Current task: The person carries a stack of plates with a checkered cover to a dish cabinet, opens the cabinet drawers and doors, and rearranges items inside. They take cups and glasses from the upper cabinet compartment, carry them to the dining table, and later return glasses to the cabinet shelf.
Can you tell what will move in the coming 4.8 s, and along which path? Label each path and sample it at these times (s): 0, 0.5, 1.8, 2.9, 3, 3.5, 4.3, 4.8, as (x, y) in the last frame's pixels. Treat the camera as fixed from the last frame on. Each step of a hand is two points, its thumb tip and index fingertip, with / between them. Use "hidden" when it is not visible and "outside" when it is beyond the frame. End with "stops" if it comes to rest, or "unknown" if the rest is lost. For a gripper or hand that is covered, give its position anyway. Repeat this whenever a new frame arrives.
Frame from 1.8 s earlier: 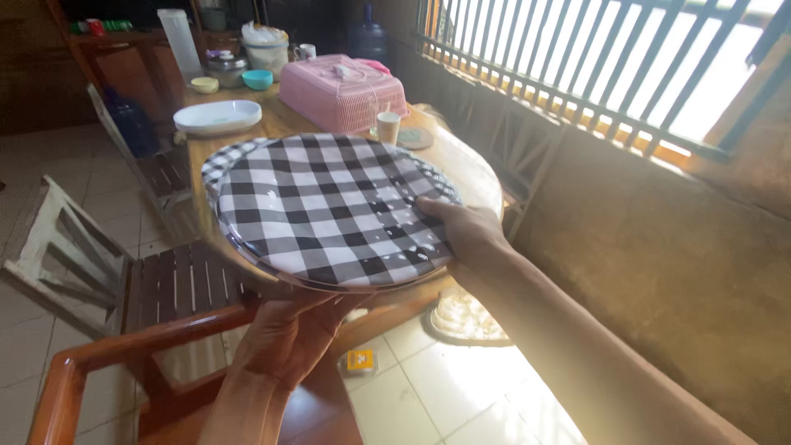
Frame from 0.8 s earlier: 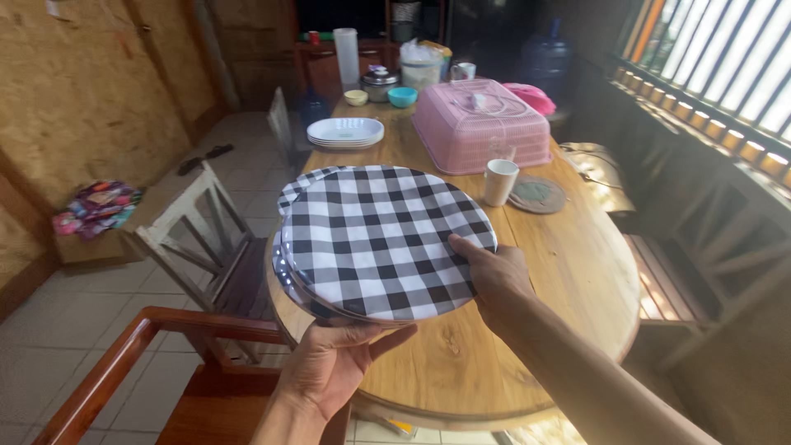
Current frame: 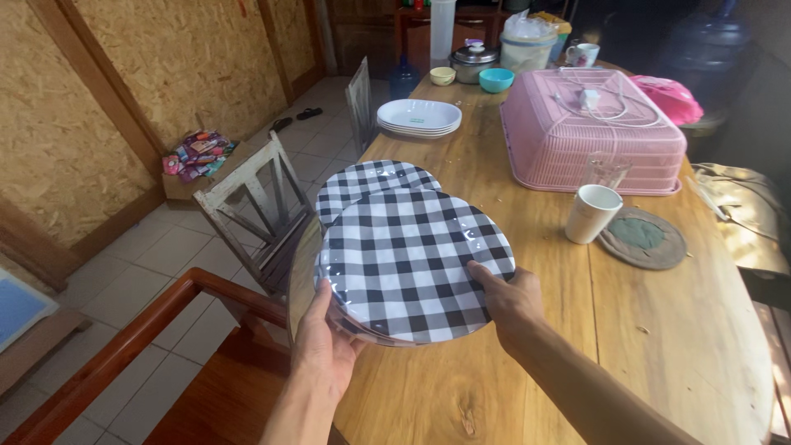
small stack of checkered plates: (415, 265) (417, 223) (414, 183) stops
left hand: (324, 279)/(338, 283) (340, 243)/(363, 250) (401, 249)/(380, 235) (246, 336)/(258, 298) (207, 380)/(229, 334) outside unknown
right hand: (471, 266)/(481, 275) (461, 225)/(475, 236) (435, 223)/(439, 207) (297, 252)/(282, 267) (272, 277)/(262, 288) outside unknown

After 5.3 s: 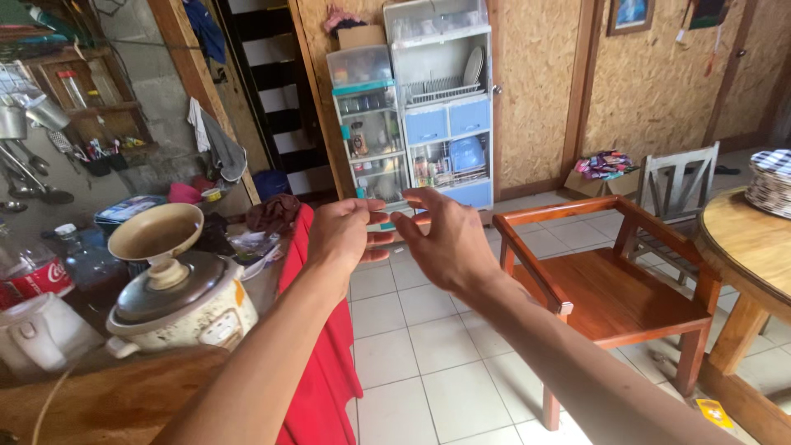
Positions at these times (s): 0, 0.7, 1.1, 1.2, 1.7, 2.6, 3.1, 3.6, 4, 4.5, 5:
left hand: (363, 212)/(383, 207) (193, 236)/(220, 229) (48, 267)/(84, 266) outside/(28, 283) outside outside outside outside outside (64, 434)/(90, 432) (233, 396)/(241, 391)
right hand: (395, 213)/(410, 192) (221, 237)/(246, 215) (45, 271)/(81, 232) outside/(21, 234) outside outside outside outside outside (82, 417)/(116, 348) (225, 421)/(248, 350)

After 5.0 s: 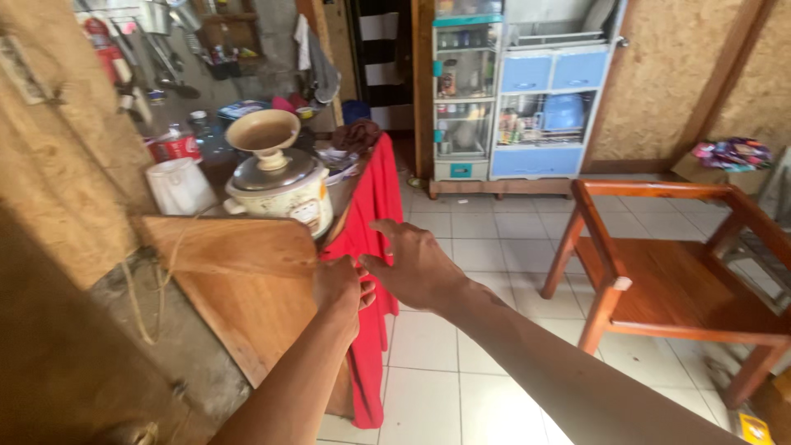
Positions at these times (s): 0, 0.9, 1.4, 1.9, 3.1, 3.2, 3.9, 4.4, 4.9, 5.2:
left hand: (352, 259)/(355, 259) (517, 218)/(513, 221) (529, 216)/(530, 211) (580, 189)/(577, 179) (686, 162)/(690, 168) (687, 158)/(691, 163) unknown
right hand: (366, 261)/(378, 224) (534, 209)/(542, 192) (551, 205)/(558, 189) (564, 204)/(559, 186) (525, 168)/(523, 156) (527, 169)/(525, 156) (504, 157)/(500, 153) (497, 108)/(495, 106) (504, 111)/(503, 111) (525, 95)/(523, 99)

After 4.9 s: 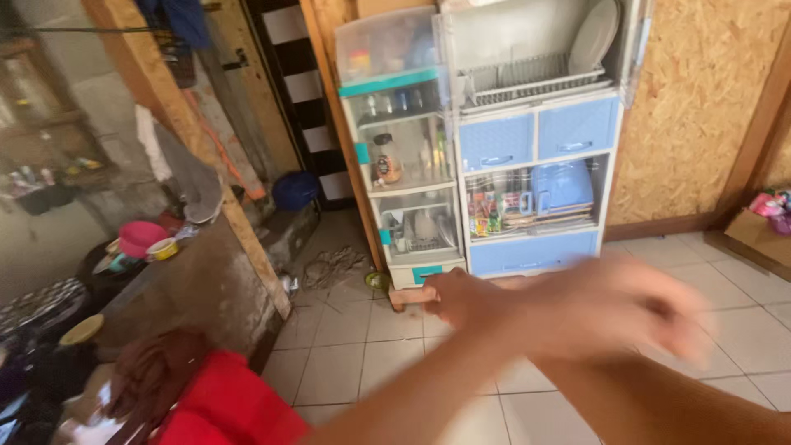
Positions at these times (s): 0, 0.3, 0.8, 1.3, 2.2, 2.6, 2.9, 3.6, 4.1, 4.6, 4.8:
pair of checkered plates with white backs: (595, 37) (595, 37) (595, 37) (595, 37) (595, 37) (595, 37) (595, 37) (568, 65) (567, 64) (529, 54) (513, 72)
left hand: (672, 342)/(701, 348) (501, 237)/(509, 241) (475, 197)/(483, 193) (486, 153)/(493, 154) (504, 120)/(505, 119) (523, 95)/(528, 93) (531, 90)/(536, 88) (531, 91)/(534, 90) (532, 91)/(535, 91) (508, 71)/(522, 67) (502, 67)/(517, 59)
right hand: (425, 310)/(428, 295) (476, 249)/(474, 249) (538, 177)/(528, 187) (523, 150)/(518, 157) (532, 116)/(528, 121) (559, 89)/(559, 92) (565, 84)/(571, 85) (564, 76)/(572, 83) (564, 69)/(572, 73) (537, 70)/(543, 67) (530, 82)/(526, 72)

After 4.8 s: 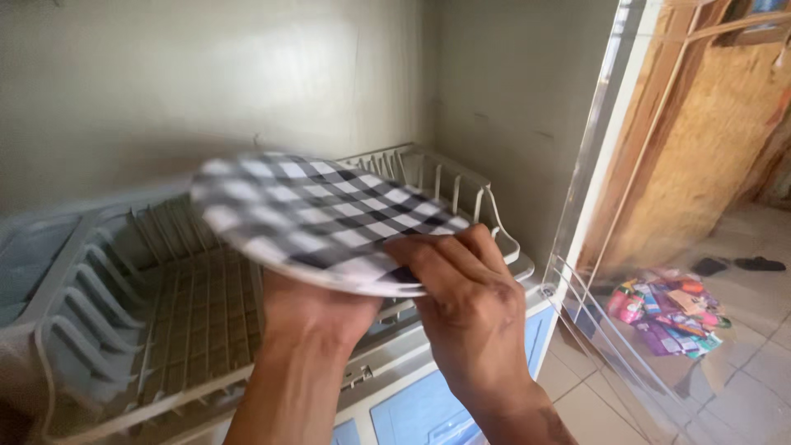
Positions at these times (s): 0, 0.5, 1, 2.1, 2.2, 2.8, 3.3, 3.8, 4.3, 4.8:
pair of checkered plates with white backs: (334, 222) (343, 269) (367, 338) outside outside hidden hidden hidden hidden hidden
left hand: (280, 199)/(339, 168) (250, 269)/(300, 233) (208, 347)/(264, 308) outside outside unknown
right hand: (419, 283)/(397, 247) (463, 332)/(399, 284) (481, 278)/(473, 275) outside outside unknown

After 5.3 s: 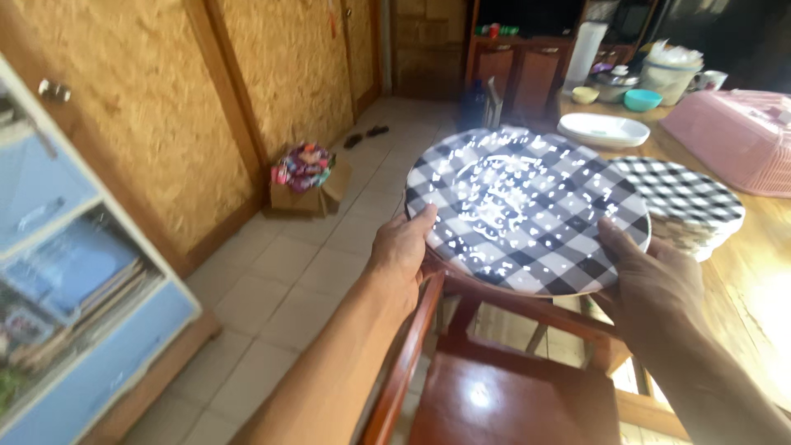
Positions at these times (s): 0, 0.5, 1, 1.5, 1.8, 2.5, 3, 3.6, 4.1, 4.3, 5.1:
pair of checkered plates with white backs: (526, 211) (568, 224) (620, 187) (661, 179) (661, 183) (656, 189) (667, 174) (667, 174) hidden hidden hidden
left hand: (431, 207)/(442, 212) (464, 222)/(473, 225) (532, 187)/(543, 192) (595, 190)/(597, 187) (618, 204)/(605, 205) (631, 187)/(617, 189) (598, 191)/(593, 187) (443, 188)/(452, 184) (202, 234)/(226, 222) (32, 274)/(72, 250) outside
right hand: (609, 224)/(596, 231) (660, 248)/(640, 254) (705, 221)/(683, 226) (709, 219)/(702, 225) (703, 213)/(696, 219) (675, 228)/(666, 233) (671, 244)/(666, 238) (561, 226)/(546, 225) (367, 237)/(351, 238) (257, 237)/(243, 237) (104, 219)/(96, 225)

